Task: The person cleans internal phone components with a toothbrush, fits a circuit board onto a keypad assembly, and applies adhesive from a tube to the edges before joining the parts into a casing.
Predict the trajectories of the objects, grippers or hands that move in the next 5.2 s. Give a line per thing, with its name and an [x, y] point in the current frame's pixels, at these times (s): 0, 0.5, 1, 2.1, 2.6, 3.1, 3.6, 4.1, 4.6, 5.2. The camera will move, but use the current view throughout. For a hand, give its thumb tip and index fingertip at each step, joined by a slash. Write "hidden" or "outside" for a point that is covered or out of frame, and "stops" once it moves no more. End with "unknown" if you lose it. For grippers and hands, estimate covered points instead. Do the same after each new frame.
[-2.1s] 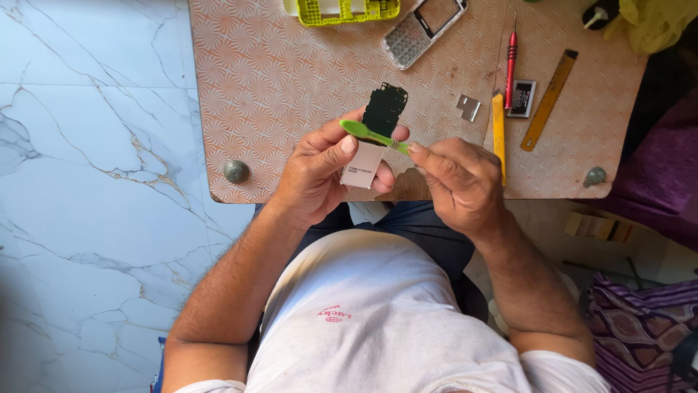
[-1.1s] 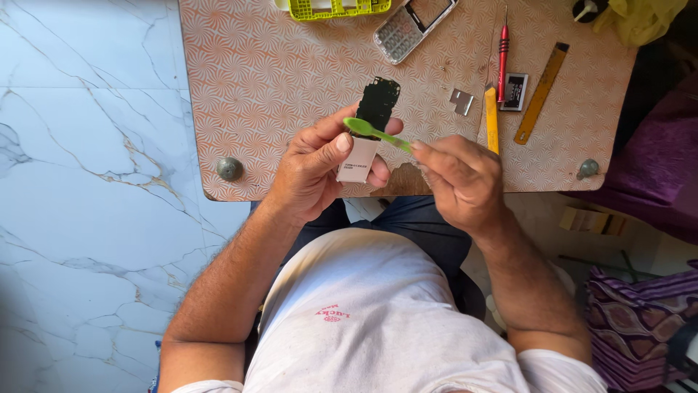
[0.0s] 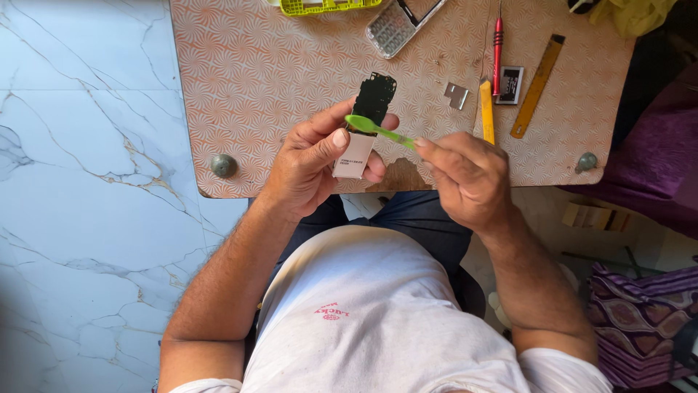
green toothbrush: [402, 141] [414, 146] [421, 148] [476, 139] [427, 154] [435, 133] [429, 148] [406, 155] [400, 142] [398, 151]
left hand: [341, 135]/[371, 96] [340, 134]/[371, 98] [342, 130]/[373, 98] [328, 127]/[371, 99] [326, 126]/[373, 113] [328, 127]/[372, 111] [331, 126]/[374, 118] [335, 131]/[377, 114] [335, 130]/[378, 120] [333, 128]/[378, 113]
right hand: [427, 156]/[419, 143] [433, 163]/[428, 149] [438, 164]/[433, 150] [485, 156]/[483, 148] [442, 172]/[439, 159] [451, 154]/[444, 140] [448, 169]/[441, 156] [434, 172]/[424, 153] [430, 165]/[417, 146] [428, 167]/[418, 146]

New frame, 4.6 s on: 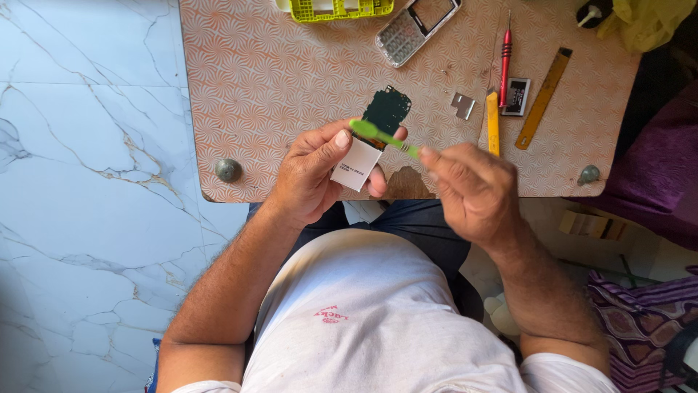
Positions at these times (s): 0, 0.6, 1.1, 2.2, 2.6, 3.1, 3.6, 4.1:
green toothbrush: [406, 147] [403, 156] [490, 145] [445, 103] [426, 168] [347, 187] [347, 195] [398, 158]
phone circuit board with screen and keypad: [371, 140] [370, 138] [371, 154] [369, 159] [365, 139] [362, 129] [362, 131] [369, 141]
left hand: [342, 136]/[384, 125] [340, 133]/[384, 118] [339, 143]/[389, 141] [335, 148]/[380, 145] [315, 128]/[387, 125] [277, 124]/[373, 104] [277, 125]/[374, 106] [344, 152]/[380, 122]
right hand: [434, 170]/[423, 152] [432, 173]/[424, 152] [492, 167]/[505, 141] [419, 142]/[430, 114] [391, 166]/[419, 145] [346, 176]/[363, 159] [350, 178]/[365, 162] [383, 141]/[398, 125]

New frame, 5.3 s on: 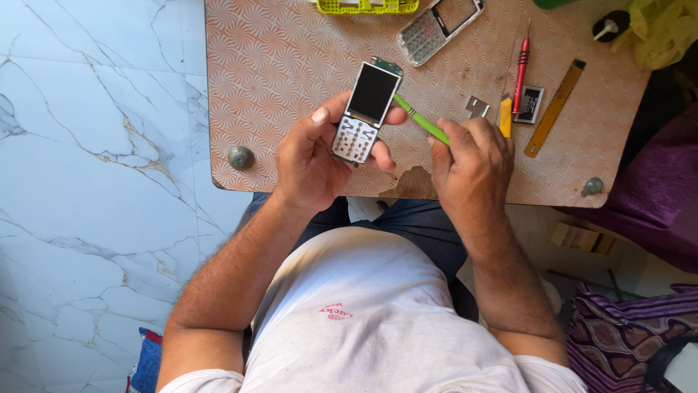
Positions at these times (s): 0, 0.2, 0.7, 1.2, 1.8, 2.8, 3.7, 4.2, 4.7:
green toothbrush: [420, 119] [425, 120] [412, 154] [405, 177] [436, 125] [437, 102] stops
phone circuit board with screen and keypad: [366, 114] [367, 115] [362, 104] [359, 99] [365, 117] [403, 148] [400, 148] [398, 155] [409, 155]
left hand: [320, 111]/[382, 90] [321, 113]/[380, 93] [318, 107]/[373, 82] [312, 106]/[368, 83] [352, 122]/[377, 100] [402, 161]/[407, 134] [403, 164]/[409, 136] [405, 167]/[398, 134] [402, 164]/[401, 145]
right hand: [430, 141]/[439, 123] [435, 144]/[443, 122] [424, 174]/[429, 156] [426, 192]/[427, 182] [434, 143]/[451, 127] [416, 153]/[425, 131] [413, 152]/[423, 134] [406, 163]/[421, 146] [401, 167]/[420, 138]

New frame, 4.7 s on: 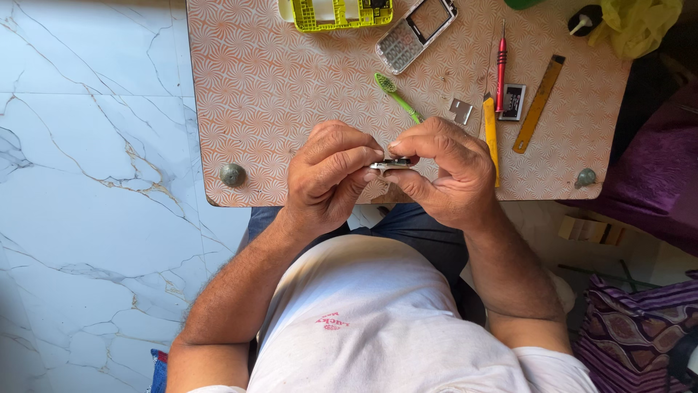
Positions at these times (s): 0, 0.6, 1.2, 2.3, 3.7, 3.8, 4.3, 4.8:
phone circuit board with screen and keypad: [389, 165] [389, 165] [388, 165] [393, 149] [380, 165] [382, 161] [385, 146] [380, 147]
left hand: [383, 174]/[380, 156] [378, 171]/[374, 156] [378, 172]/[376, 153] [389, 158]/[385, 137] [369, 150]/[379, 133] [375, 148]/[380, 119] [393, 154]/[375, 116] [393, 155]/[373, 119]
right hand: [384, 177]/[398, 148] [381, 179]/[398, 151] [385, 179]/[400, 150] [401, 155]/[411, 123] [388, 194]/[393, 169] [388, 193]/[396, 168] [391, 179]/[395, 143] [387, 179]/[388, 140]

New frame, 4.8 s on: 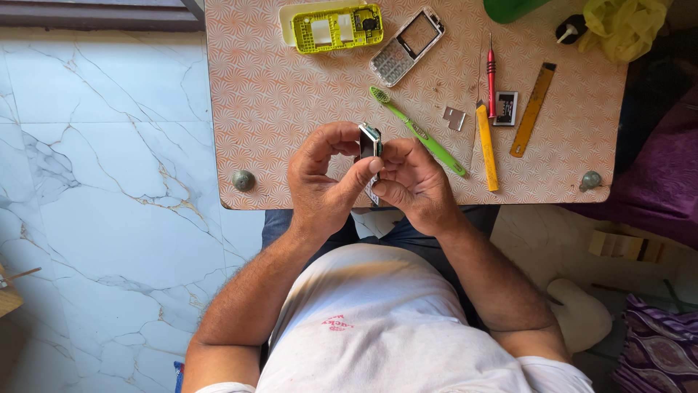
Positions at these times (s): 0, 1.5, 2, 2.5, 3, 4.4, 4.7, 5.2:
left hand: [379, 165]/[362, 136] [351, 169]/[353, 123] [359, 178]/[358, 131] [363, 181]/[367, 137] [365, 182]/[367, 154] [365, 178]/[368, 152] [365, 179]/[366, 154] [358, 164]/[353, 128]
right hand: [380, 189]/[379, 155] [392, 166]/[379, 143] [372, 191]/[389, 142] [366, 185]/[394, 150] [373, 176]/[404, 157] [370, 178]/[400, 161] [368, 178]/[400, 160] [387, 172]/[388, 154]

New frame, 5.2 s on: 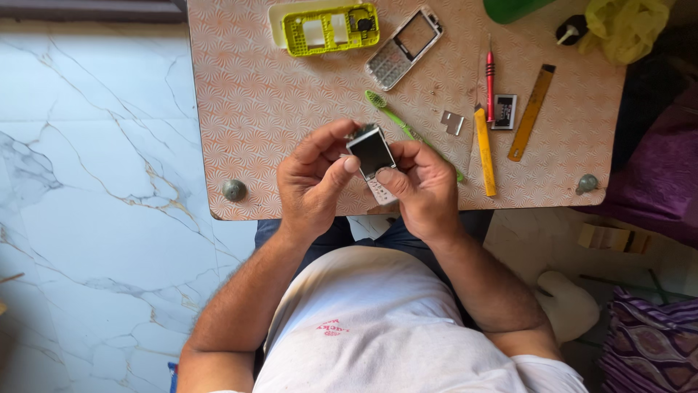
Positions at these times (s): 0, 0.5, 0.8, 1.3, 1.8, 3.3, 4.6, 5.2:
phone circuit board with screen and keypad: [374, 163] [374, 153] [369, 153] [372, 153] [372, 153] [377, 163] [405, 177] [371, 165]
left hand: [355, 165]/[350, 128] [365, 162]/[372, 139] [358, 160]/[372, 142] [365, 164]/[376, 139] [363, 165]/[373, 136] [364, 176]/[377, 147] [392, 180]/[407, 163] [356, 172]/[368, 156]
right hand: [384, 172]/[385, 153] [381, 169]/[385, 145] [389, 166]/[411, 125] [380, 167]/[401, 119] [378, 167]/[403, 145] [383, 166]/[405, 136] [425, 183]/[440, 150] [380, 173]/[392, 149]

